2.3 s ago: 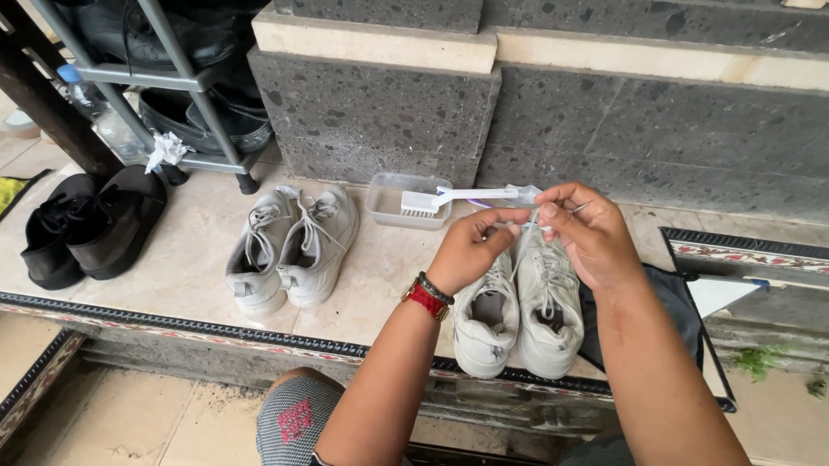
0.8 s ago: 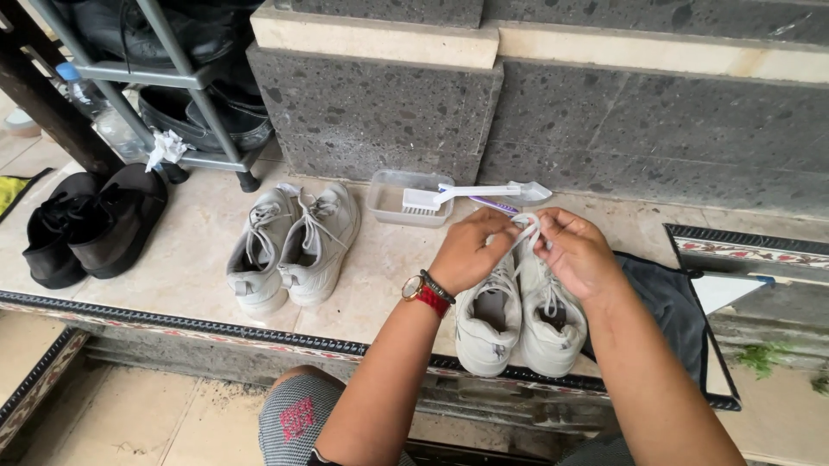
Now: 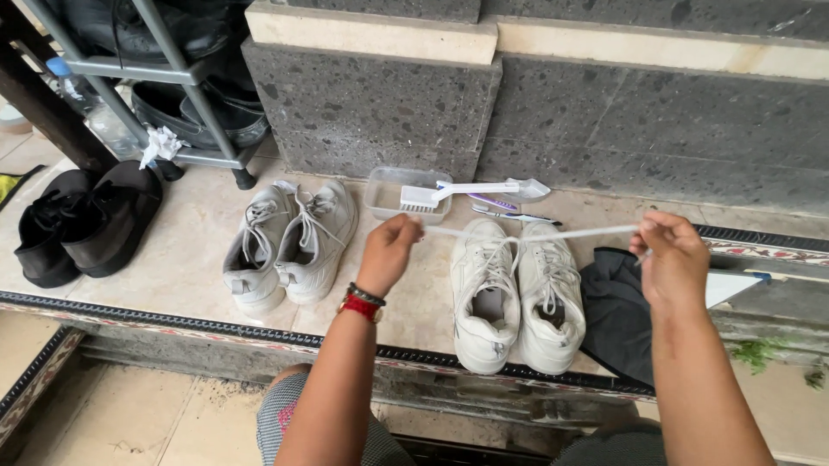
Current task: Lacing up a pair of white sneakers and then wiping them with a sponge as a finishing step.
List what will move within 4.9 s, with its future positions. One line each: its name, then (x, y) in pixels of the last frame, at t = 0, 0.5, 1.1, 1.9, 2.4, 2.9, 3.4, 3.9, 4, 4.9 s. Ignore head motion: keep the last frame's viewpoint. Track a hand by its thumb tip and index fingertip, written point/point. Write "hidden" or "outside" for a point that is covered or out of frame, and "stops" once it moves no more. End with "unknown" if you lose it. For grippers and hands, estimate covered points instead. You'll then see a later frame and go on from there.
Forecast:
white shoelace: (508, 241) (491, 271) (498, 271) (496, 274) (493, 274) (498, 271) (501, 262) (511, 259) (511, 254) (498, 263)
left hand: (414, 222)/(424, 238) (462, 269)/(462, 253) (480, 270)/(488, 264) (477, 273)/(478, 270) (468, 274)/(469, 271) (479, 255)/(483, 263) (499, 261)/(502, 253) (502, 272)/(509, 264) (506, 270)/(507, 264) (504, 259)/(502, 256)
right hand: (644, 223)/(650, 217) (548, 267)/(543, 252) (526, 268)/(521, 266) (518, 276)/(513, 277) (517, 282)/(516, 284) (515, 268)/(514, 278) (515, 248)/(511, 261) (527, 216)/(522, 226) (526, 213)/(529, 211) (502, 260)/(506, 248)

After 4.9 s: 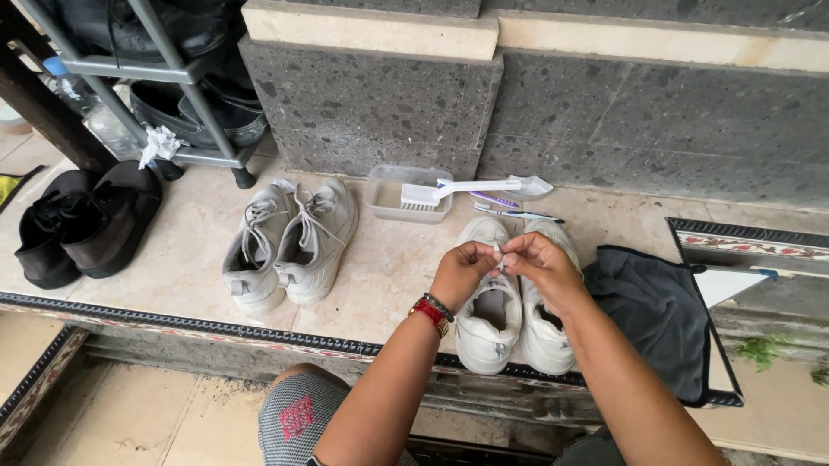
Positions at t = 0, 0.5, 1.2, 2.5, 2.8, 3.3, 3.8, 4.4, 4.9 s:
left hand: (505, 257)/(503, 253) (499, 268)/(497, 255) (489, 264)/(490, 255) (471, 260)/(469, 258) (476, 266)/(475, 264) (488, 277)/(482, 267) (476, 270)/(476, 265) (459, 272)/(462, 271) (455, 272)/(462, 269)
right hand: (502, 257)/(507, 245) (500, 262)/(503, 249) (510, 264)/(501, 263) (528, 256)/(526, 245) (489, 271)/(488, 258) (502, 275)/(509, 260) (528, 266)/(529, 250) (542, 266)/(538, 259) (541, 280)/(531, 268)

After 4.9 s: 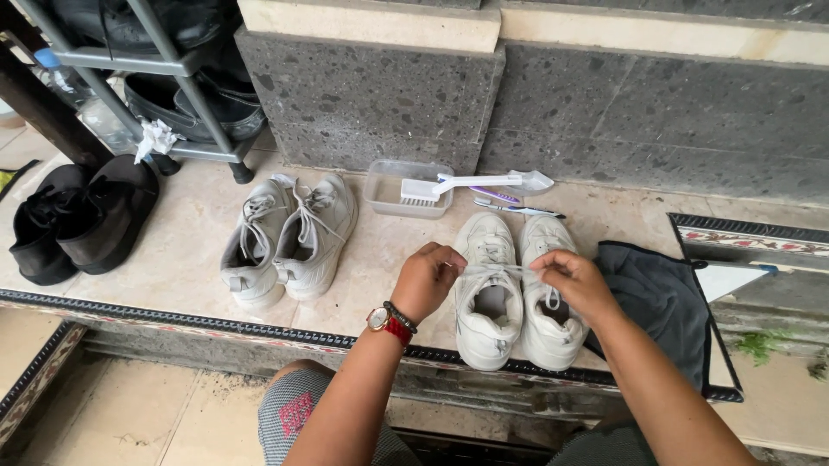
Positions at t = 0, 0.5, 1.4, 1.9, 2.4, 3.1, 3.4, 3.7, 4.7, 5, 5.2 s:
white sneaker (left foot): (488, 293) (488, 293) (488, 293) (488, 293) (489, 290) (448, 293) (447, 280) stops
white sneaker (right foot): (552, 296) (552, 296) (552, 296) (552, 296) (553, 294) (508, 299) stops
dark grey and yellow cloth: (654, 311) (654, 311) (654, 311) (654, 311) (654, 311) (654, 311) (654, 311) (624, 314) (536, 281) (529, 258) (541, 290)
white shoelace: (491, 268) (490, 270) (494, 268) (493, 270) (448, 274) stops
left hand: (455, 269)/(462, 266) (479, 302)/(478, 267) (466, 268)/(466, 265) (460, 272)/(459, 271) (483, 299)/(486, 261) (437, 289)/(446, 268) (507, 305)/(504, 268) (520, 313)/(509, 269) (508, 309)/(512, 264) (503, 289)/(510, 265) (502, 288)/(506, 264)
right hand: (542, 277)/(531, 265) (522, 282)/(511, 258) (532, 269)/(531, 263) (536, 268)/(533, 267) (557, 306)/(561, 254) (523, 297)/(511, 263) (612, 264)/(609, 229) (622, 272)/(634, 276) (539, 275)/(533, 263) (517, 234)/(520, 226) (536, 282)/(535, 260)

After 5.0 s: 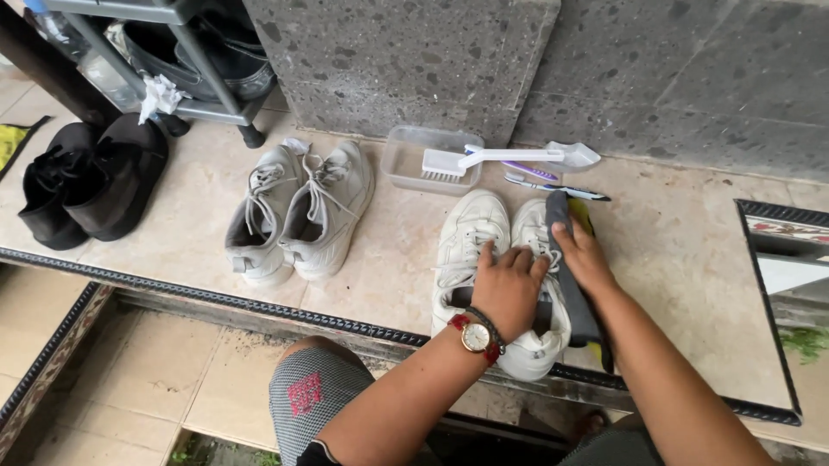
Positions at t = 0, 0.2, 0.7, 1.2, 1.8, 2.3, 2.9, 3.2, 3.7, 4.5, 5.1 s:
white sneaker (right foot): (536, 291) (538, 292) (539, 298) (541, 298) (540, 296) (586, 315) (579, 308) (584, 305) (586, 304) (590, 304) (594, 301)
dark grey and yellow cloth: (576, 276) (588, 316) (583, 245) (602, 340) (642, 439) (700, 327) (684, 286) (665, 308) (616, 306) (656, 315) (663, 288)
left hand: (533, 285)/(544, 259) (532, 284)/(539, 257) (529, 287)/(540, 267) (529, 288)/(542, 264) (519, 274)/(535, 267) (594, 319)/(607, 306) (577, 308)/(572, 261) (597, 340)/(576, 276) (609, 342)/(574, 273) (605, 341)/(577, 271) (603, 345)/(580, 275)
right hand: (554, 219)/(557, 210) (571, 276)/(572, 250) (536, 203)/(540, 193) (571, 277)/(572, 253) (617, 295)/(599, 281) (592, 224)/(595, 223) (583, 261)/(576, 232) (610, 222)/(591, 205) (607, 223)/(603, 215) (630, 209)/(641, 204) (639, 202)/(646, 205)

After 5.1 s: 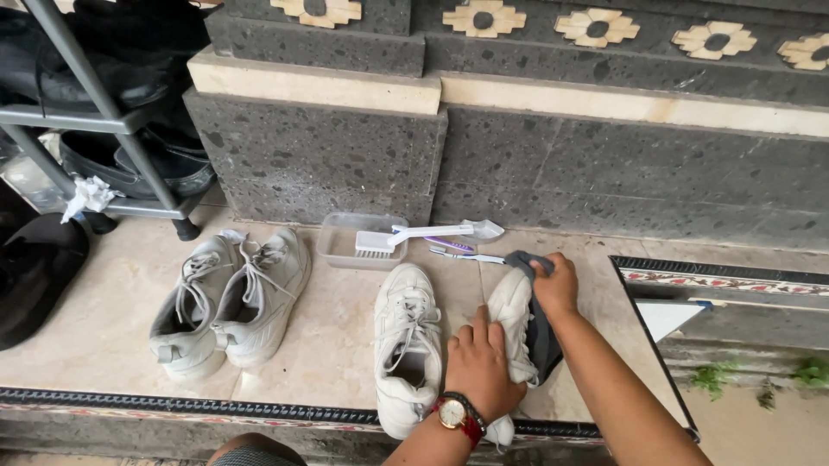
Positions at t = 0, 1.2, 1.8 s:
left hand: (526, 388)/(495, 325) (533, 390)/(494, 316) (494, 341)/(467, 293)
right hand: (536, 261)/(542, 264) (532, 266)/(536, 260) (516, 295)/(508, 281)

